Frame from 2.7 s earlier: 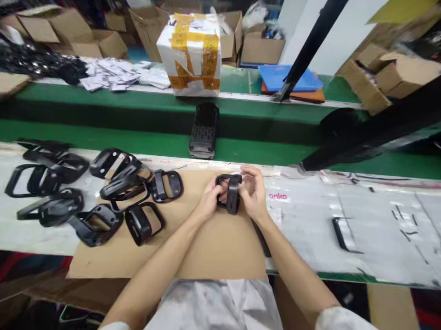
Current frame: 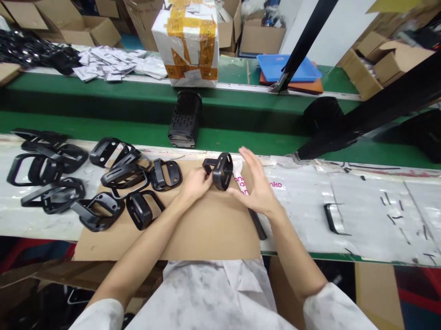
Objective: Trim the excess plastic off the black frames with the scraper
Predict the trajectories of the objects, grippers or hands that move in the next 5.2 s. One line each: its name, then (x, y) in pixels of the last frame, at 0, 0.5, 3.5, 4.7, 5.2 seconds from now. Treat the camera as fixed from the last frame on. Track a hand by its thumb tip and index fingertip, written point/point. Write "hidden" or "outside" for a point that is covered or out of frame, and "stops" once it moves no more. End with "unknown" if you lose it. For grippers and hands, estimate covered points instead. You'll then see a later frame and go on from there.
black plastic frame with handle: (220, 171) (219, 169) (230, 175) stops
white-wrapped scraper with black handle: (247, 200) (259, 195) (247, 163) (249, 203) (262, 198)
left hand: (211, 175)/(208, 183) (211, 168)/(209, 174) (219, 176)/(213, 180) (217, 172)/(215, 172) (217, 173)/(215, 174)
right hand: (227, 189)/(235, 157) (255, 196)/(253, 198) (232, 170)/(238, 177) (249, 211)/(248, 197) (257, 210)/(264, 193)

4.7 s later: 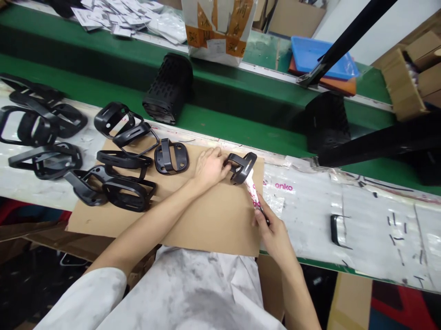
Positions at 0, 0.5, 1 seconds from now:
white-wrapped scraper with black handle: (256, 202) (272, 199) (252, 204)
right hand: (256, 210)/(255, 195) (266, 211)/(275, 194) (250, 213)/(253, 196)

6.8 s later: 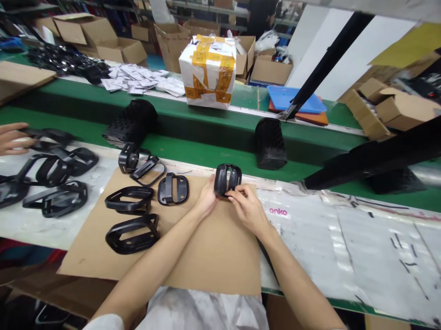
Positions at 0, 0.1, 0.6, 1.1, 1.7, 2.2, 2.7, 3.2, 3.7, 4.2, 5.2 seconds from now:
black plastic frame with handle: (227, 181) (228, 182) (233, 188) (241, 204) (241, 206) (244, 211) (244, 211) (249, 205) (246, 206) (239, 197) (242, 184)
left hand: (225, 179)/(222, 180) (225, 179)/(223, 181) (232, 183)/(229, 182) (232, 183)/(238, 194) (239, 192)/(237, 194) (235, 188)/(235, 200) (237, 189)/(233, 202) (242, 198)/(236, 201) (235, 205)/(231, 210) (229, 197)/(223, 203) (233, 178)/(231, 185)
right hand: (232, 198)/(224, 195) (231, 199)/(222, 196) (244, 192)/(243, 187) (245, 190)/(239, 182) (248, 190)/(243, 189) (245, 193)/(244, 193) (245, 195)/(244, 195) (256, 190)/(252, 189) (255, 197)/(248, 196) (257, 211)/(260, 195) (266, 247)/(266, 248)

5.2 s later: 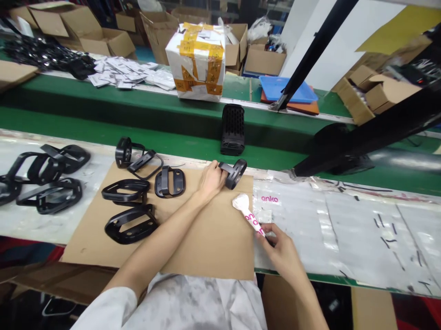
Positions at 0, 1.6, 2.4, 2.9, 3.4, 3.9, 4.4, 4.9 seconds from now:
black plastic frame with handle: (234, 173) (223, 208) (223, 208) (219, 217) (246, 199) (244, 188) (234, 179) (234, 189)
white-wrapped scraper with black handle: (256, 225) hidden (267, 230) (236, 205) (246, 228) (245, 222) (253, 213) (247, 231)
black plastic frame with handle: (125, 153) (128, 152) (109, 165) stops
left hand: (225, 168)/(224, 175) (148, 136)/(137, 123) (158, 223)/(171, 206) (200, 226)/(208, 226) (220, 215)/(216, 206) (226, 192)/(220, 202) (222, 178)/(218, 186) (220, 187)/(216, 188)

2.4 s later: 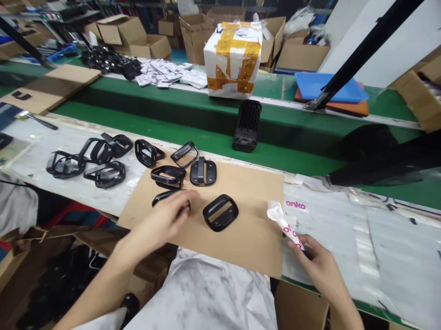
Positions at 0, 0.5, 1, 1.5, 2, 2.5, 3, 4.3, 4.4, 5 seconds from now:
black plastic frame with handle: (220, 213) (241, 215) (274, 202) (272, 191) (258, 179) (256, 189) stops
white-wrapped scraper with black handle: (292, 236) (260, 203) (273, 224) (272, 218) (281, 213) (271, 232) (273, 219) (264, 221) (274, 219) (265, 221)
left hand: (186, 208)/(198, 195) (221, 219)/(229, 219) (243, 211)/(239, 202) (251, 190)/(244, 198) (247, 176)/(240, 183) (243, 184)/(238, 185) stops
right hand: (289, 241)/(292, 245) (248, 208)/(249, 204) (263, 204)/(257, 210) (266, 198)/(265, 210) (270, 207)/(269, 202) (265, 228)/(261, 225) (269, 224)/(271, 208) (263, 231)/(268, 212) (267, 231)/(275, 213) (262, 229)/(264, 212)

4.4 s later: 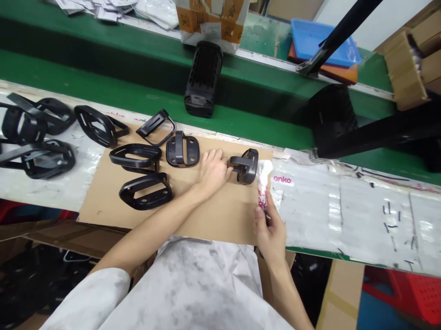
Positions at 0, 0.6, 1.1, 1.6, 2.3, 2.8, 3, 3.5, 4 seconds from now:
black plastic frame with handle: (245, 167) (242, 166) (231, 164) (239, 166) (246, 169) (247, 167) (247, 166) stops
white-wrapped scraper with black handle: (263, 197) (254, 200) (277, 183) (262, 178) (265, 177) (270, 174) (269, 171) (274, 195) (254, 198)
left hand: (228, 165)/(226, 163) (228, 164)/(226, 163) (245, 163)/(243, 162) (241, 168)/(235, 177) (227, 165)/(226, 168) (230, 164)/(227, 165) stops
right hand: (255, 208)/(263, 189) (251, 207)/(251, 189) (260, 193)/(267, 182) (251, 187)/(252, 183) (253, 173)/(259, 183) (260, 166)/(263, 179) (262, 164)/(263, 176) (270, 190)/(272, 175) (252, 202)/(250, 187)

